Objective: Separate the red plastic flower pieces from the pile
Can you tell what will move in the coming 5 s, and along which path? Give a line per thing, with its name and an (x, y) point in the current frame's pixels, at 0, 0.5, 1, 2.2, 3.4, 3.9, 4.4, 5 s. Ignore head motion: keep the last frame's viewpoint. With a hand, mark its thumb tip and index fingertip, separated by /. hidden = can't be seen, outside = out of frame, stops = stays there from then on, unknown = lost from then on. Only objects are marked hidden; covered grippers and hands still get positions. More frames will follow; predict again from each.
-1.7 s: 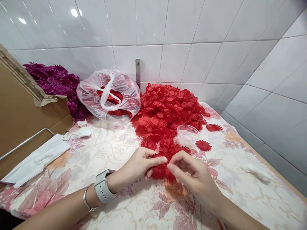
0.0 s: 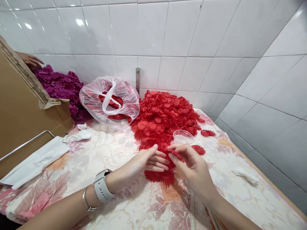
stack of red plastic flower pieces: (166, 154) (166, 160) (166, 164) (166, 164) (162, 164) (158, 160) (160, 169) (164, 160)
left hand: (158, 145)/(167, 157) (158, 146)/(159, 151) (163, 161)/(163, 160) (174, 176)/(174, 156) (167, 160)/(162, 177) (163, 160)/(159, 180) (167, 162)/(156, 181) (167, 160)/(168, 168)
right hand: (170, 154)/(172, 156) (166, 157)/(163, 162) (163, 160)/(161, 162) (167, 161)/(162, 161) (168, 160)/(166, 166) (170, 159)/(174, 158) (166, 165)/(166, 170) (168, 159)/(173, 166)

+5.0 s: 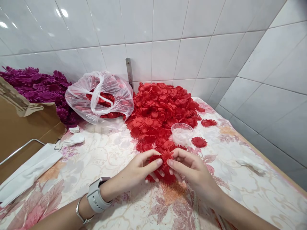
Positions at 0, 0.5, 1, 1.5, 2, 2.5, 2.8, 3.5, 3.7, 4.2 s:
stack of red plastic flower pieces: (162, 160) (155, 164) (156, 170) (155, 163) (152, 162) (158, 170) (153, 167) (155, 169) (156, 169) (156, 161)
red plastic flower piece: hidden hidden hidden (180, 148) (169, 159) hidden hidden hidden hidden hidden
left hand: (165, 160)/(167, 167) (165, 162)/(168, 173) (164, 164)/(149, 179) (164, 162)/(166, 173) (161, 159)/(151, 176) (166, 166)/(157, 180) (164, 164)/(169, 171) (162, 164)/(156, 179) (163, 162)/(159, 181) (163, 159)/(163, 168)
right hand: (166, 160)/(172, 166) (173, 150)/(177, 151) (162, 169)/(164, 167) (185, 146)/(187, 150) (176, 159)/(174, 159) (164, 168)/(165, 174) (175, 153)/(179, 151) (163, 171)/(164, 172) (162, 171)/(162, 178) (172, 155)/(179, 160)

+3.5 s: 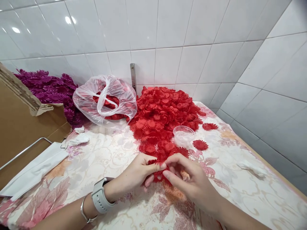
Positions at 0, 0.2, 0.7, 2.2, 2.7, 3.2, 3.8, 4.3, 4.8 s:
stack of red plastic flower pieces: (158, 169) (159, 168) (159, 161) (170, 158) (170, 165) (169, 161) (167, 159) (171, 167) (169, 164)
left hand: (165, 163)/(158, 179) (166, 161)/(161, 180) (165, 159)/(166, 168) (161, 154)/(161, 163) (170, 167)/(165, 163) (165, 161)/(162, 154) (161, 154)/(157, 152) (172, 169)/(166, 165) (166, 160)/(163, 164)
right hand: (166, 170)/(166, 172) (165, 171)/(165, 177) (175, 156)/(180, 161) (170, 156)/(167, 156) (167, 162)/(171, 168) (169, 163)/(164, 156) (171, 153)/(167, 149) (166, 160)/(175, 171) (168, 156)/(174, 171)

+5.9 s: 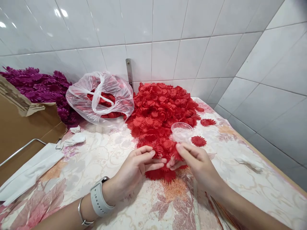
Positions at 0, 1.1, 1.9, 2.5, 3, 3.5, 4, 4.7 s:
stack of red plastic flower pieces: (162, 152) (166, 160) (160, 155) (162, 159) (163, 156) (165, 162) (168, 168) (164, 162)
left hand: (155, 153)/(153, 153) (167, 161)/(163, 160) (158, 156)/(157, 155) (160, 155)/(156, 157) (162, 157)/(162, 158) (163, 160)/(161, 159) (169, 166)/(168, 167) (165, 156)/(166, 161)
right hand: (175, 145)/(178, 160) (167, 157)/(180, 162) (169, 163)/(168, 171) (178, 147)/(180, 155) (169, 157)/(170, 151) (166, 156)/(174, 166) (171, 162)/(181, 170) (168, 164)/(167, 170)

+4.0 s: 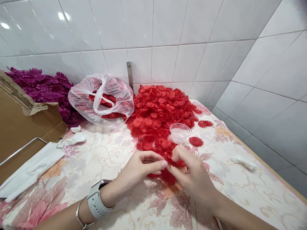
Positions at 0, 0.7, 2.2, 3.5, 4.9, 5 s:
stack of red plastic flower pieces: (166, 166) (163, 161) (161, 160) (166, 153) (160, 158) (154, 154)
left hand: (167, 164)/(167, 165) (163, 155)/(164, 160) (158, 155)/(156, 154) (148, 148)/(149, 140) (158, 154)/(152, 155) (155, 151)/(149, 153)
right hand: (169, 160)/(178, 168) (166, 162)/(165, 168) (165, 156)/(171, 161) (168, 150)/(167, 150) (174, 152)/(178, 157) (179, 147)/(183, 150)

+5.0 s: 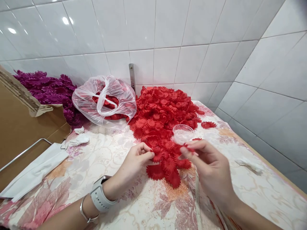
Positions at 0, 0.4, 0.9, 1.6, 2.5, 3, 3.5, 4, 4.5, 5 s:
stack of red plastic flower pieces: (157, 155) (166, 159) (168, 159) (151, 144) hidden hidden hidden hidden hidden hidden
small stack of red plastic flower pieces: hidden hidden hidden hidden hidden hidden hidden (155, 142) (137, 143) (129, 137)
left hand: (158, 153)/(152, 154) (165, 159)/(163, 158) (168, 162)/(165, 157) (151, 142)/(149, 143) unknown
right hand: (183, 149)/(187, 151) (171, 159)/(166, 153) (169, 160)/(178, 164) (185, 146)/(191, 145) (162, 150)/(160, 153) (117, 127)/(117, 122) (109, 121)/(113, 119) (161, 140)/(167, 151) (199, 116)/(198, 127) (202, 119)/(203, 129)

